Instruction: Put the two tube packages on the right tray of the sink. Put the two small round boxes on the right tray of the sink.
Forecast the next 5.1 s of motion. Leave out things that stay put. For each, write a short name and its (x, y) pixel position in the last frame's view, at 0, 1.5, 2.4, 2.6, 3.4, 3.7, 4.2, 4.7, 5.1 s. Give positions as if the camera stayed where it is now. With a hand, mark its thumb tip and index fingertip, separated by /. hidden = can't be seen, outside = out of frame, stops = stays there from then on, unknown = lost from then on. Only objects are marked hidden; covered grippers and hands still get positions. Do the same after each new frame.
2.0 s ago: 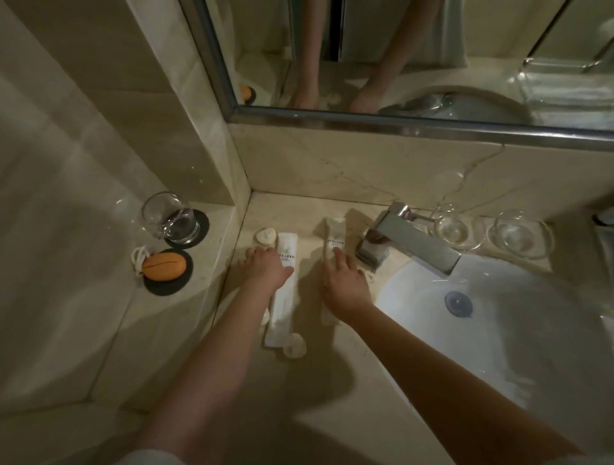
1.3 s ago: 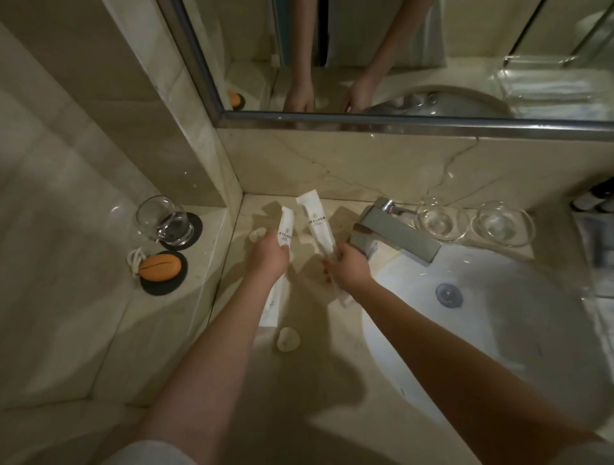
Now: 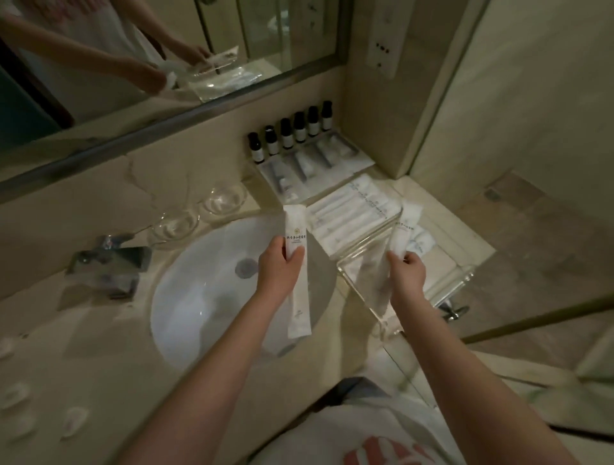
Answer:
long white tube package: (298, 271) (427, 258) (434, 282) (432, 283) (430, 282) (423, 283) (416, 286) (416, 286) hidden
long white tube package: (394, 259) (447, 246) (447, 246) (447, 246) (447, 246) (447, 246) (447, 246) (447, 246) hidden
left hand: (298, 245)/(294, 249) (414, 270)/(407, 260) (412, 301)/(400, 288) (404, 297)/(395, 284) (401, 305)/(399, 301) (395, 297)/(393, 294) (369, 276)/(367, 268) (198, 311)/(190, 296) (66, 402)/(50, 395)
right hand: (391, 253)/(390, 255) (444, 220)/(448, 217) (439, 271)/(452, 259) (437, 271)/(452, 259) (439, 272)/(450, 262) (435, 272)/(435, 268) (400, 261)/(404, 239) (247, 294)/(242, 272) (127, 363)/(112, 346)

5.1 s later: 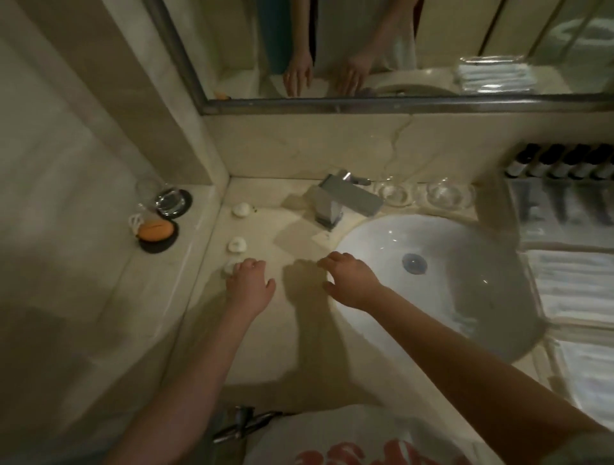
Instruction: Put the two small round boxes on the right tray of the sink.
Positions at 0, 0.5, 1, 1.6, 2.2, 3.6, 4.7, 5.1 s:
small round white box: (231, 268) (233, 266) (236, 264) (346, 203) (440, 174) (440, 190) stops
small round white box: (267, 288) (251, 284) (264, 269) (397, 202) (479, 180) (463, 185) stops
left hand: (273, 277)/(263, 264) (241, 272)/(224, 257) (243, 269)/(234, 259) (364, 205)/(352, 200) (444, 172)/(439, 172) (443, 196)/(441, 182) (310, 213)/(297, 193) (244, 248)/(226, 233)
right hand: (325, 281)/(318, 260) (259, 301)/(254, 276) (266, 277)/(265, 263) (388, 209)/(388, 203) (471, 183)/(471, 181) (461, 192)/(460, 178) (358, 211)/(354, 190) (275, 231)/(267, 215)

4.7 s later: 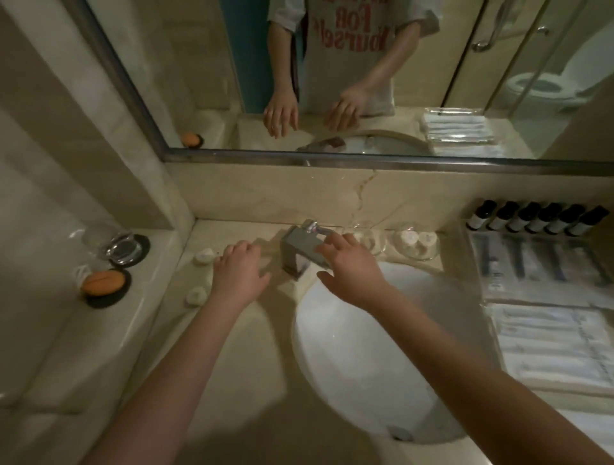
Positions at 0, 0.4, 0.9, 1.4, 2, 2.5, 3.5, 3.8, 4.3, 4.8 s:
small round white box: (196, 296) (196, 296) (195, 295) (195, 295) (206, 276) (304, 220) (362, 229) (357, 237) stops
small round white box: (204, 256) (204, 256) (201, 256) (214, 252) (247, 247) (346, 226) (374, 238) stops
left hand: (271, 270)/(259, 247) (202, 302)/(184, 285) (206, 299)/(187, 289) (193, 306)/(191, 276) (215, 277)/(198, 273) (312, 231)/(303, 208) (361, 235)/(363, 223) (355, 239)/(353, 228) (356, 244)/(351, 227) (358, 236)/(352, 224)
right hand: (319, 271)/(316, 248) (234, 288)/(227, 268) (198, 268)/(198, 244) (204, 261)/(209, 245) (239, 260)/(244, 237) (337, 241)/(343, 220) (369, 244)/(374, 231) (369, 244)/(373, 230) (368, 245)/(374, 231) (372, 242)/(376, 223)

